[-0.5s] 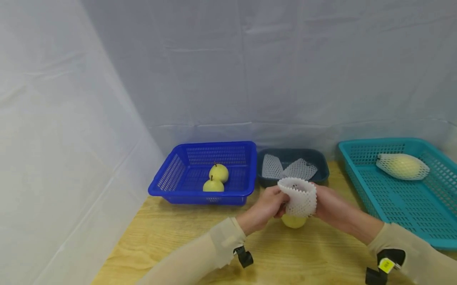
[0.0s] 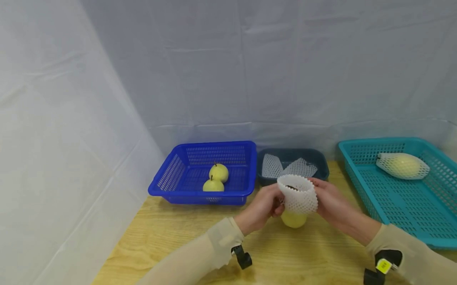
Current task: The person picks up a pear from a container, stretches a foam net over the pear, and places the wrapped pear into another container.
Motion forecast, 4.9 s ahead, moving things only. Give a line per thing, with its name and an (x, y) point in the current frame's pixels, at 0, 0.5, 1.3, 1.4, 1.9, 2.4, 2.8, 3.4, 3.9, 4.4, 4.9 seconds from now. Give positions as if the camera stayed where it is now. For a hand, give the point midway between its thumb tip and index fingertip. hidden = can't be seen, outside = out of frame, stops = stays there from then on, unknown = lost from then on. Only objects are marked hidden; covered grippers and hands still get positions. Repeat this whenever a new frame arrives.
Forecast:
white foam net sleeve: (298, 196) (301, 195) (296, 201) (296, 203) (295, 205) stops
left hand: (277, 195) (277, 188) (274, 196) (274, 197) (272, 198) (271, 198) (277, 199) (285, 211) (283, 214) stops
right hand: (291, 181) (292, 178) (291, 188) (291, 189) (292, 194) (295, 196) (296, 196) (297, 198) (291, 198) (288, 209) (289, 210)

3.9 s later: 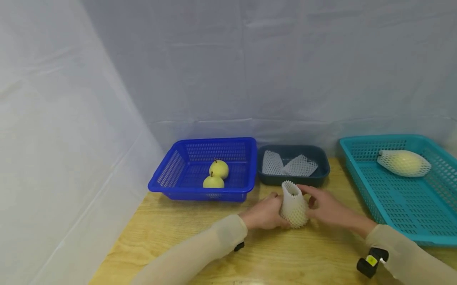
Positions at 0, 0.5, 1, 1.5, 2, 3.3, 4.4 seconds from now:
yellow pear: (295, 213) (295, 212) (295, 210) (295, 208) (296, 207) (294, 197) (295, 198)
left hand: (283, 211) (285, 212) (285, 214) (281, 217) (284, 214) (284, 192) (287, 192)
right hand: (291, 195) (288, 206) (289, 207) (287, 201) (290, 202) (293, 189) (290, 192)

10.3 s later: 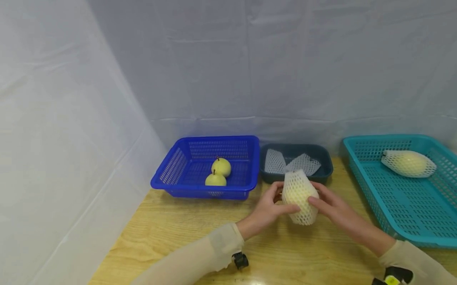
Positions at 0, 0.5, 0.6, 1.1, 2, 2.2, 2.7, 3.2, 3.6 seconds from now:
yellow pear: (301, 198) (300, 197) (299, 197) (298, 200) (308, 200) (316, 196) (352, 168) (372, 148) (376, 144)
white foam net sleeve: (301, 197) (300, 196) (299, 196) (298, 202) (309, 204) (317, 199) (351, 167) (369, 146) (372, 141)
left hand: (287, 193) (292, 193) (292, 194) (290, 200) (295, 197) (297, 197) (315, 211) (344, 220) (376, 225)
right hand: (298, 185) (297, 188) (296, 189) (295, 191) (298, 193) (305, 189) (336, 163) (356, 142) (361, 140)

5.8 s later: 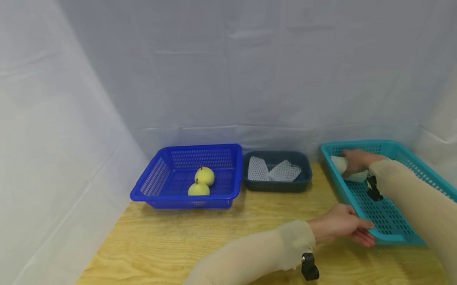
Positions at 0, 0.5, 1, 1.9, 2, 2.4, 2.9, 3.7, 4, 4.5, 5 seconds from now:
left hand: (363, 226) (363, 226) (363, 226) (361, 225) (360, 224) (359, 223) (345, 225) (281, 210) (251, 204) (212, 192) (170, 180)
right hand: (331, 166) (332, 165) (331, 167) (333, 169) (332, 172) (325, 185) (327, 189) (308, 203) (305, 207) (304, 209) (303, 211)

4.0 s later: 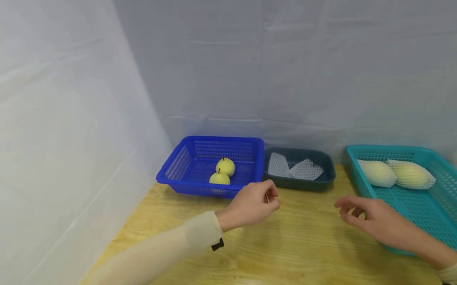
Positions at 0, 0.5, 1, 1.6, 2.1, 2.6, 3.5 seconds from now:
left hand: (270, 198) (232, 183) (193, 169) (169, 165) (163, 175) (163, 177) (162, 180)
right hand: (325, 208) (324, 209) (323, 211) (321, 209) (312, 207) (283, 189) (238, 157)

